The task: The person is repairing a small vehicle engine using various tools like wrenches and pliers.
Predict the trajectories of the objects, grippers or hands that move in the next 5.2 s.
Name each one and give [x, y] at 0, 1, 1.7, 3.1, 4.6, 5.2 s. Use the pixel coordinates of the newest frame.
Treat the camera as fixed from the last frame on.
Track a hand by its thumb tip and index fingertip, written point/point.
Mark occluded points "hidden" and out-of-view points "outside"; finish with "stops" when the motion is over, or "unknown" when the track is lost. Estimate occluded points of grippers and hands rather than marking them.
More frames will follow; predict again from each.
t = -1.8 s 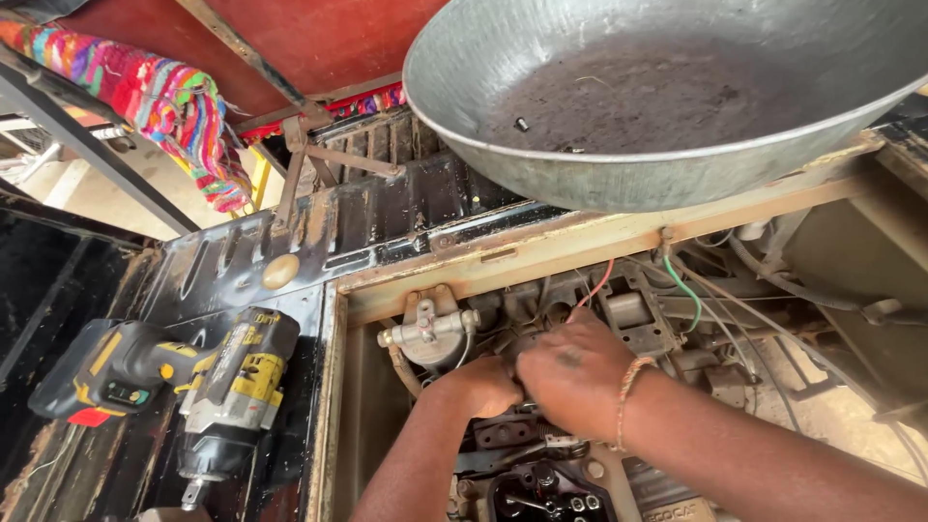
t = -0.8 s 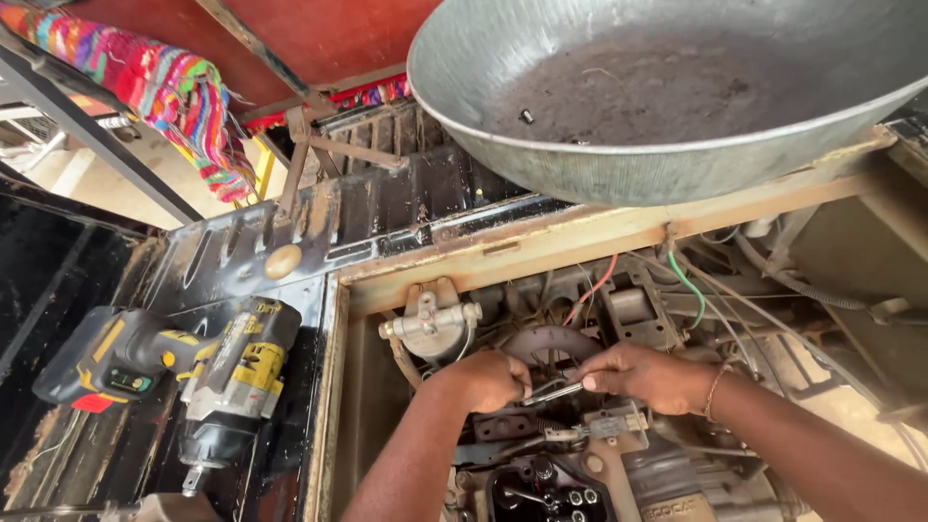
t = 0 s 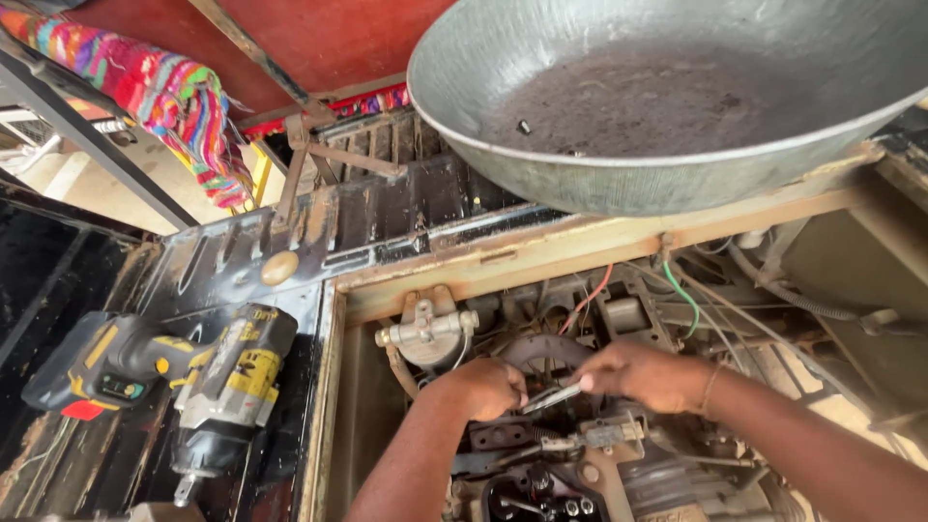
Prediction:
small silver wrench: [555, 397] [539, 400] [539, 398] [579, 370] [553, 407] [545, 406]
left hand: [518, 400]/[523, 402] [513, 403]/[521, 399] [516, 403]/[519, 400] [518, 405]/[520, 405] [349, 460]/[332, 387] [316, 462]/[310, 394]
right hand: [584, 386]/[573, 387] [577, 386]/[583, 400] [577, 378]/[567, 388] [604, 364]/[605, 379] [581, 398]/[573, 401] [519, 399]/[507, 402]

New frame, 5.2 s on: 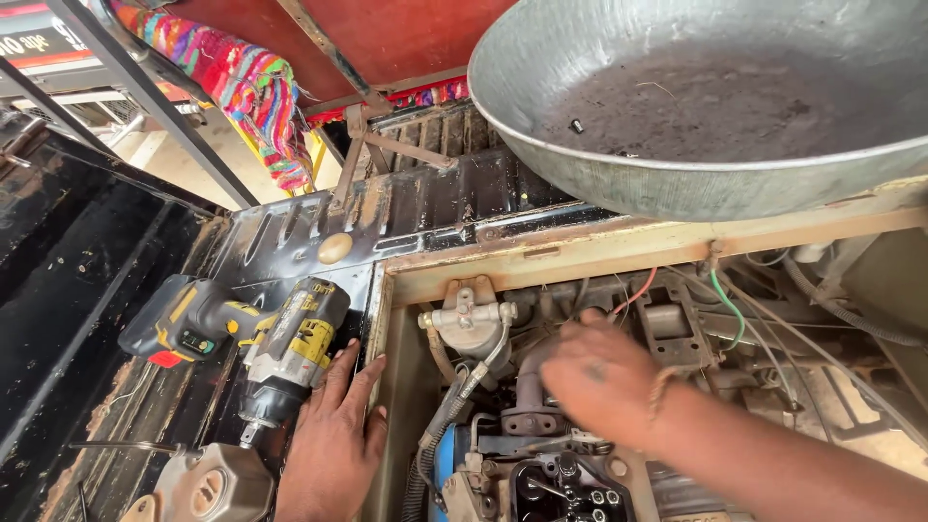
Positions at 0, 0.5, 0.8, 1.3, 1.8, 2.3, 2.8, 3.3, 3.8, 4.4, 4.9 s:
small silver wrench: [591, 391] [585, 389] [596, 389] [606, 382] [617, 374] [571, 390] [579, 387] [588, 397] [566, 388] [597, 382] [607, 373]
right hand: [570, 377]/[557, 380] [620, 383]/[614, 377] [632, 394]/[624, 386] [576, 384]/[575, 394] [644, 378]/[638, 374] [589, 386]/[587, 382] [609, 385]/[608, 373] [619, 395]/[612, 392] [574, 379]/[578, 373] [628, 381]/[621, 373] [598, 382]/[590, 389]

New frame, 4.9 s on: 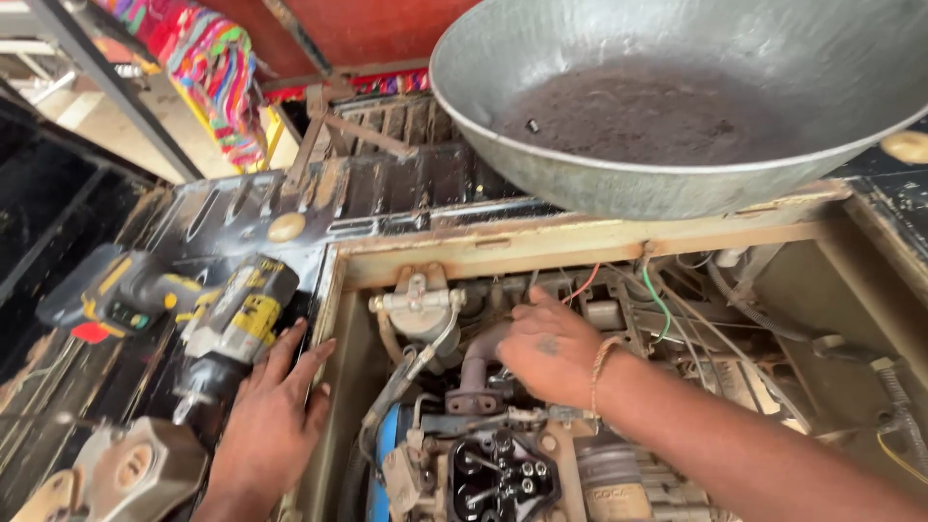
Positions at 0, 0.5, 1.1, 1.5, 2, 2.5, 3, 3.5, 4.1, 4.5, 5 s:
small silver wrench: [540, 356] [549, 349] [517, 374] [510, 364] [507, 372] [511, 364] [514, 369] [504, 361] [500, 367] [498, 371] [561, 375]
left hand: [323, 391]/[328, 334] [478, 376]/[489, 374] [480, 373]/[488, 379] [477, 371]/[492, 373] [471, 369]/[492, 373] [475, 364]/[493, 365] [464, 363]/[492, 371] [479, 369]/[490, 368] [490, 357]/[490, 341] [482, 371]/[488, 367] [491, 380]/[489, 370]
right hand: [530, 363]/[523, 369] [571, 350]/[567, 353] [544, 367]/[546, 368] [540, 359]/[539, 354] [535, 365]/[533, 374] [537, 360]/[540, 357] [549, 363]/[547, 365] [518, 352]/[517, 339] [508, 351]/[511, 358] [517, 362]/[524, 350] [588, 376]/[582, 377]

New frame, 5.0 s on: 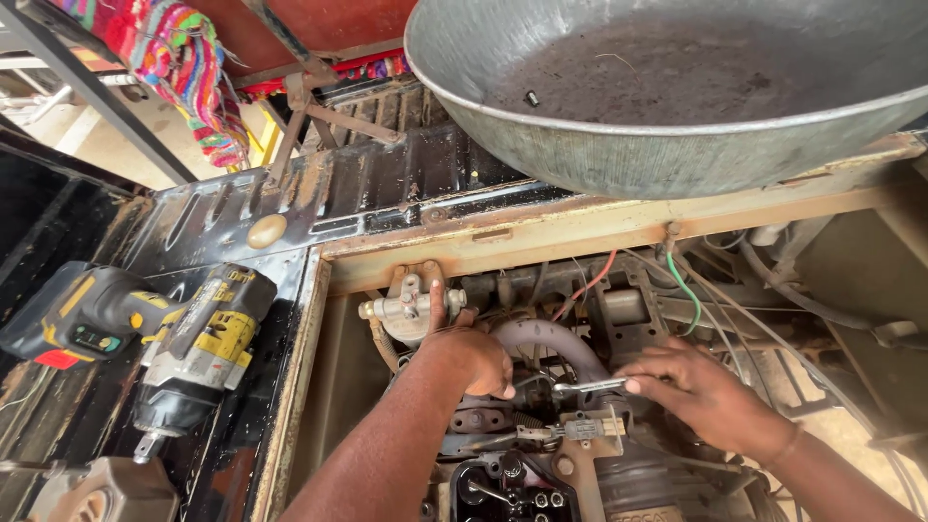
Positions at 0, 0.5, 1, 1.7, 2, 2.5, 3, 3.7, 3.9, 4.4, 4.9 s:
small silver wrench: [593, 386] [581, 376] [514, 378] [557, 371] [550, 372] [539, 373] [538, 381] [534, 380] [581, 365] [566, 365] [518, 382]
left hand: [511, 395]/[508, 381] [508, 391]/[503, 379] [489, 373]/[512, 377] [476, 379]/[505, 386] [500, 372]/[496, 367] [482, 378]/[504, 385] [484, 383]/[505, 387] [497, 379]/[505, 384] [500, 383]/[497, 375] [508, 390]/[494, 378] [489, 378]/[508, 383]
right hand: [626, 387]/[618, 386] [610, 378]/[607, 368] [538, 371]/[553, 373] [581, 371]/[573, 363] [523, 368]/[524, 364] [570, 367]/[568, 359] [570, 380]/[582, 392] [566, 384]/[561, 382] [607, 371]/[600, 364] [603, 375]/[598, 367] [543, 385]/[555, 380]

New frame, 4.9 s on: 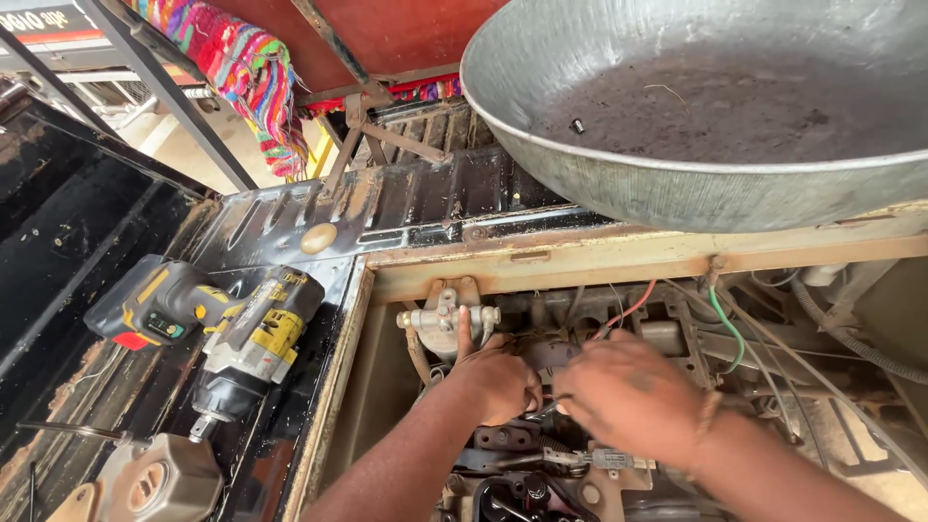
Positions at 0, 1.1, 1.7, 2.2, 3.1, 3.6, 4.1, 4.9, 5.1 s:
small silver wrench: [547, 407] [563, 402] [550, 400] [570, 396] [395, 387] [392, 394] stops
left hand: [518, 400]/[536, 408] [530, 402]/[533, 404] [518, 395]/[527, 390] [557, 417]/[560, 368] [366, 412]/[361, 397] [366, 413]/[359, 409] stops
right hand: [572, 414]/[585, 409] [593, 400]/[604, 413] [566, 394]/[576, 394] [594, 401]/[589, 391] [516, 404]/[541, 421] [516, 415]/[527, 430] [517, 416]/[532, 433] [524, 411]/[527, 421] [517, 410]/[526, 415]

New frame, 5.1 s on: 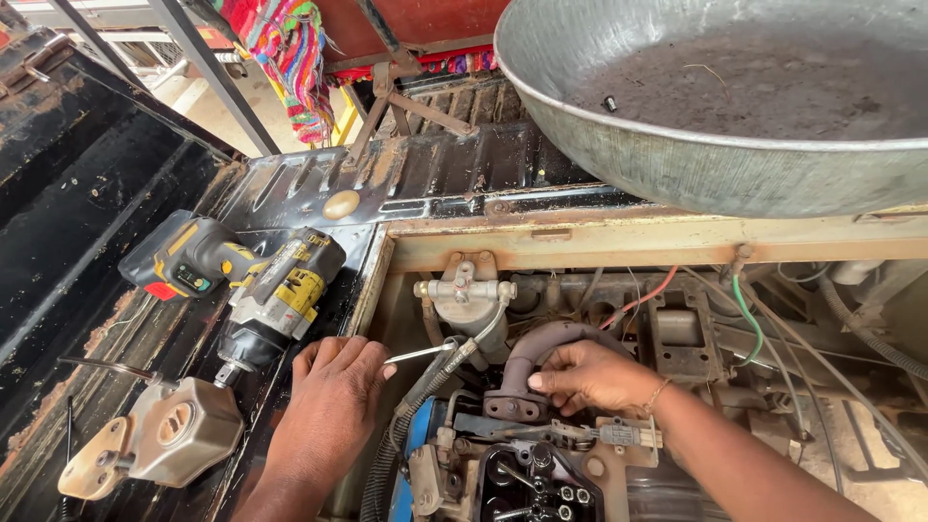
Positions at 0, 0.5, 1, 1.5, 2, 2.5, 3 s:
small dark flange bolt: hidden [542, 386] [541, 386] [541, 382] [541, 379] [541, 375] [599, 299]
right hand: [535, 381]/[542, 387] [544, 374]/[544, 375] [548, 380]/[544, 375] [544, 381]/[545, 376] [543, 380]/[545, 377] [544, 383]/[546, 369] [596, 307]/[594, 292]

